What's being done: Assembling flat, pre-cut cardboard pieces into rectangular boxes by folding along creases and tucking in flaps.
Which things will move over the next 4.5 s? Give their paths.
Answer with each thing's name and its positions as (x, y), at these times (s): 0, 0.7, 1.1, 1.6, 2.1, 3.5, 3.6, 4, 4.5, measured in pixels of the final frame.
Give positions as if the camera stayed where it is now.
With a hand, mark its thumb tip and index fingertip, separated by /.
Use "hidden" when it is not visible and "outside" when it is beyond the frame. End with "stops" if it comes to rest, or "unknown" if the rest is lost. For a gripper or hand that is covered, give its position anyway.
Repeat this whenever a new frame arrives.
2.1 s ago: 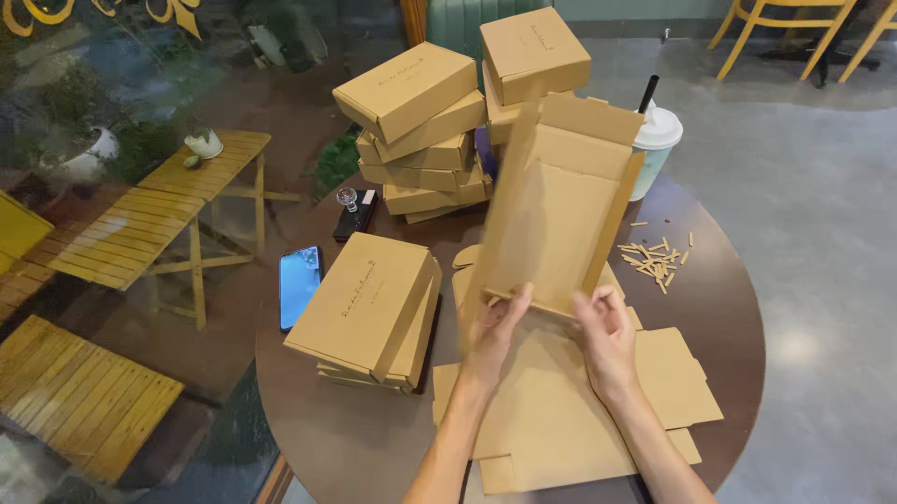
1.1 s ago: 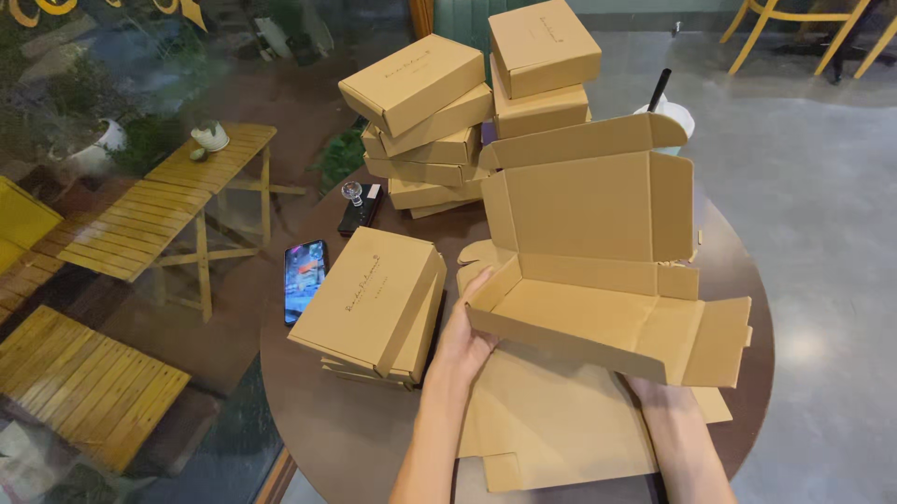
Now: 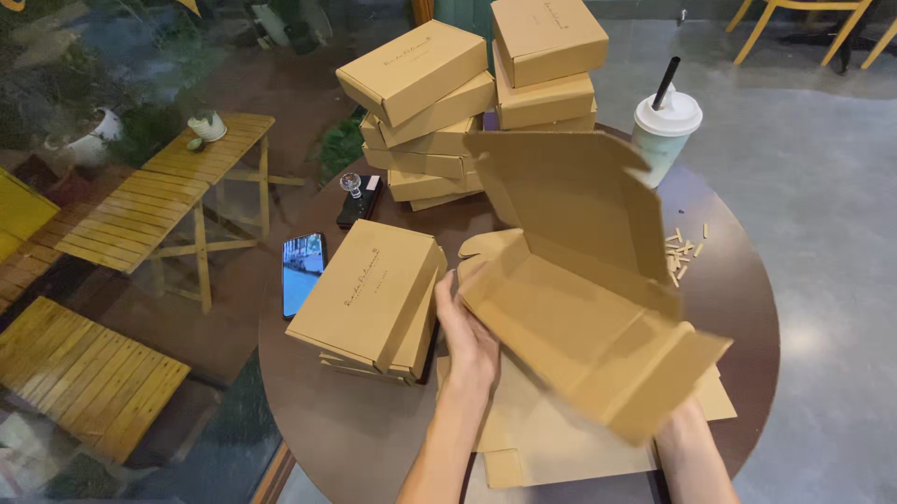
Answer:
open brown cardboard mailer box: (586, 291) (563, 333) (559, 288) (574, 279) (604, 265) (618, 260) (618, 260) (618, 260) (599, 259)
left hand: (449, 268)/(486, 264) (454, 267)/(478, 258) (451, 248)/(473, 245) (474, 257)/(467, 235) (544, 352)/(514, 241) (565, 353)/(538, 251) (563, 350)/(540, 251) (553, 359)/(544, 259) (552, 325)/(538, 292)
right hand: (653, 326)/(647, 306) (618, 304)/(621, 282) (627, 321)/(605, 278) (582, 336)/(597, 294) (620, 279)/(631, 307) (628, 265)/(638, 288) (620, 269)/(643, 286) (627, 273)/(650, 286) (593, 297)/(620, 274)

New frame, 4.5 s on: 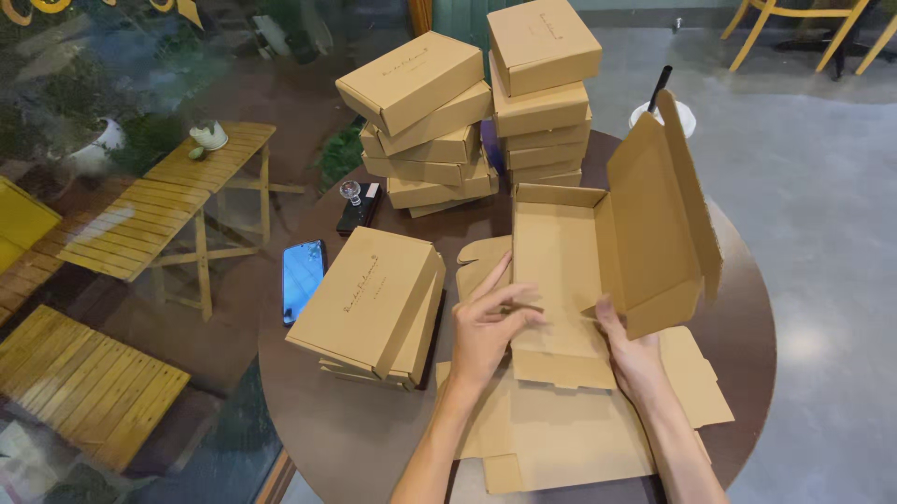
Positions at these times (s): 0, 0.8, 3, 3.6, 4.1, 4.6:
open brown cardboard mailer box: (596, 259) (614, 251) (562, 260) (548, 301) (563, 295) (580, 278)
left hand: (550, 323)/(536, 292) (534, 316)/(560, 295) (528, 312)/(574, 332) (496, 386)/(496, 354) (520, 381)/(500, 344) (569, 347)/(522, 305)
right hand: (591, 297)/(617, 275) (623, 286)/(637, 281) (602, 285)/(581, 284) (578, 321)/(579, 290) (549, 313)/(552, 284) (560, 293)/(577, 281)

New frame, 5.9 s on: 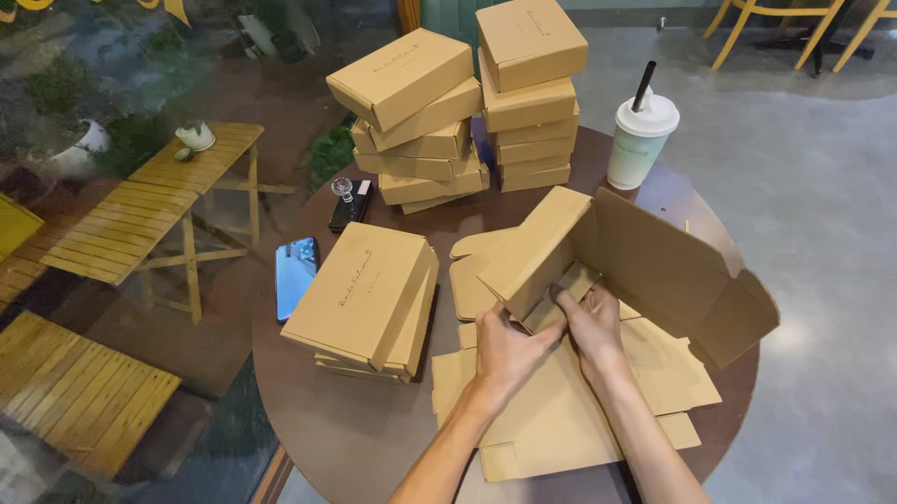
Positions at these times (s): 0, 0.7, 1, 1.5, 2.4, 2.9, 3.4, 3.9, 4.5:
open brown cardboard mailer box: (586, 263) (591, 258) (594, 256) (602, 265) (603, 264) (583, 252) (589, 249) (566, 240) (538, 220)
left hand: (567, 324)/(542, 298) (575, 318)/(526, 283) (569, 320)/(530, 289) (572, 323)/(532, 289) (570, 322)/(531, 293) (566, 319)/(521, 279) (570, 318)/(525, 281) (556, 313)/(513, 278) (559, 301)/(519, 281)
right hand: (555, 295)/(564, 277) (562, 287)/(575, 273) (558, 291)/(573, 275) (560, 297)/(578, 274) (566, 302)/(575, 282) (590, 284)/(587, 280) (591, 279)/(589, 287) (577, 281)/(573, 276) (564, 281)/(570, 272)

